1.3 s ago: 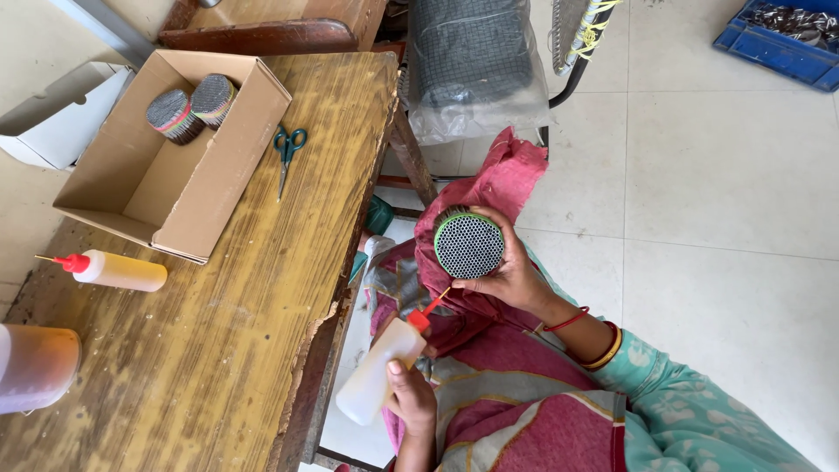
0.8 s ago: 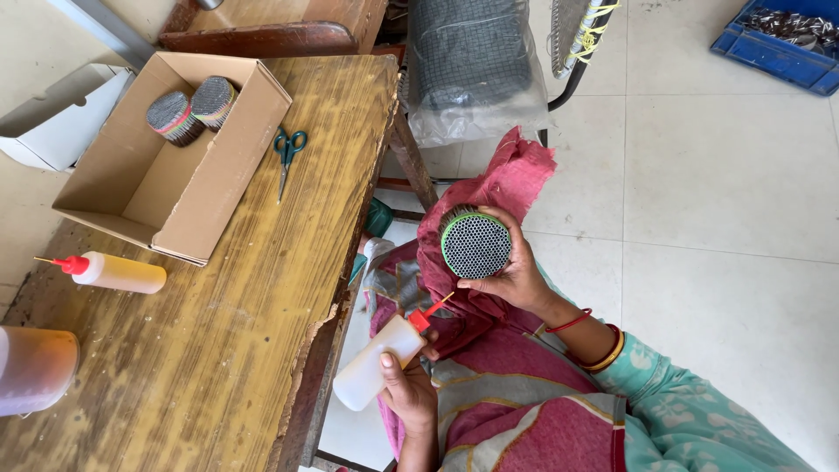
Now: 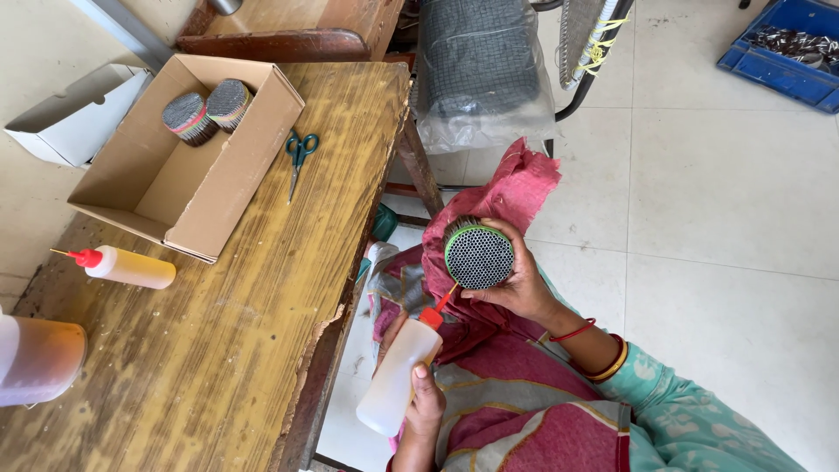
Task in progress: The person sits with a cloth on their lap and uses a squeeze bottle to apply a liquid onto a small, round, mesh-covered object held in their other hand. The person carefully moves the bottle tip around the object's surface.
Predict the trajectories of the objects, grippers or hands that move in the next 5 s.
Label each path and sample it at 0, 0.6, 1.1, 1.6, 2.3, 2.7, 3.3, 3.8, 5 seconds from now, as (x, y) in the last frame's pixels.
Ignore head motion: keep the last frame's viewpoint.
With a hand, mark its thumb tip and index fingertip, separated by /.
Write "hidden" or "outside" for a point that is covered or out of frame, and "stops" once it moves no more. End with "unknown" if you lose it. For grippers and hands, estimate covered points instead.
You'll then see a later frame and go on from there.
translucent squeeze bottle with red nozzle: (400, 374) (413, 363) (414, 363) (416, 355) (426, 356) (430, 356) (429, 358) (431, 363) (423, 374)
round mesh-faced bundle with green band: (478, 254) (476, 256) (471, 260) (468, 268) (466, 269) (466, 269) (463, 273) (463, 273) (473, 262)
left hand: (418, 365)/(398, 318) (442, 350)/(406, 308) (439, 348)/(405, 309) (439, 337)/(398, 301) (454, 331)/(414, 306) (453, 333)/(417, 307) (454, 335)/(413, 308) (456, 341)/(414, 312) (448, 355)/(407, 316)
right hand: (465, 299)/(487, 222) (463, 300)/(484, 225) (462, 303)/(478, 229) (460, 308)/(473, 237) (459, 307)/(470, 239) (458, 308)/(470, 239) (458, 309)/(467, 245) (457, 309)/(467, 243) (464, 307)/(479, 230)

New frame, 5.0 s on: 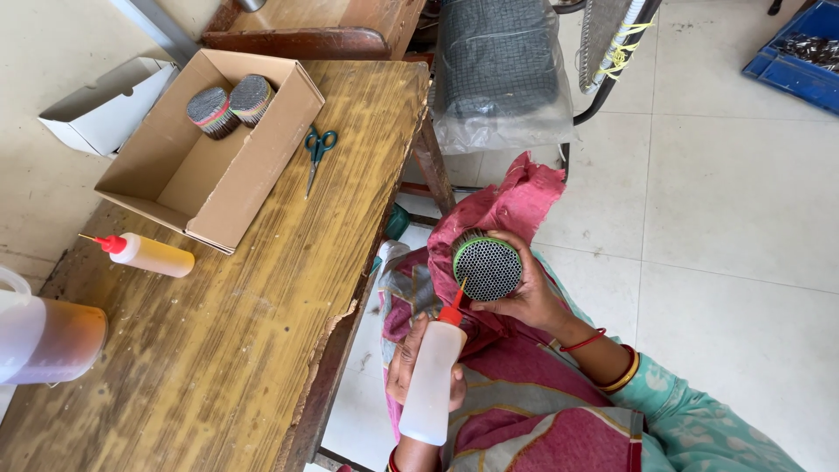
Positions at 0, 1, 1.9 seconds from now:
translucent squeeze bottle with red nozzle: (433, 376) (449, 362) (454, 380)
left hand: (459, 358)/(418, 318) (475, 343)/(429, 311) (481, 360)/(439, 325)

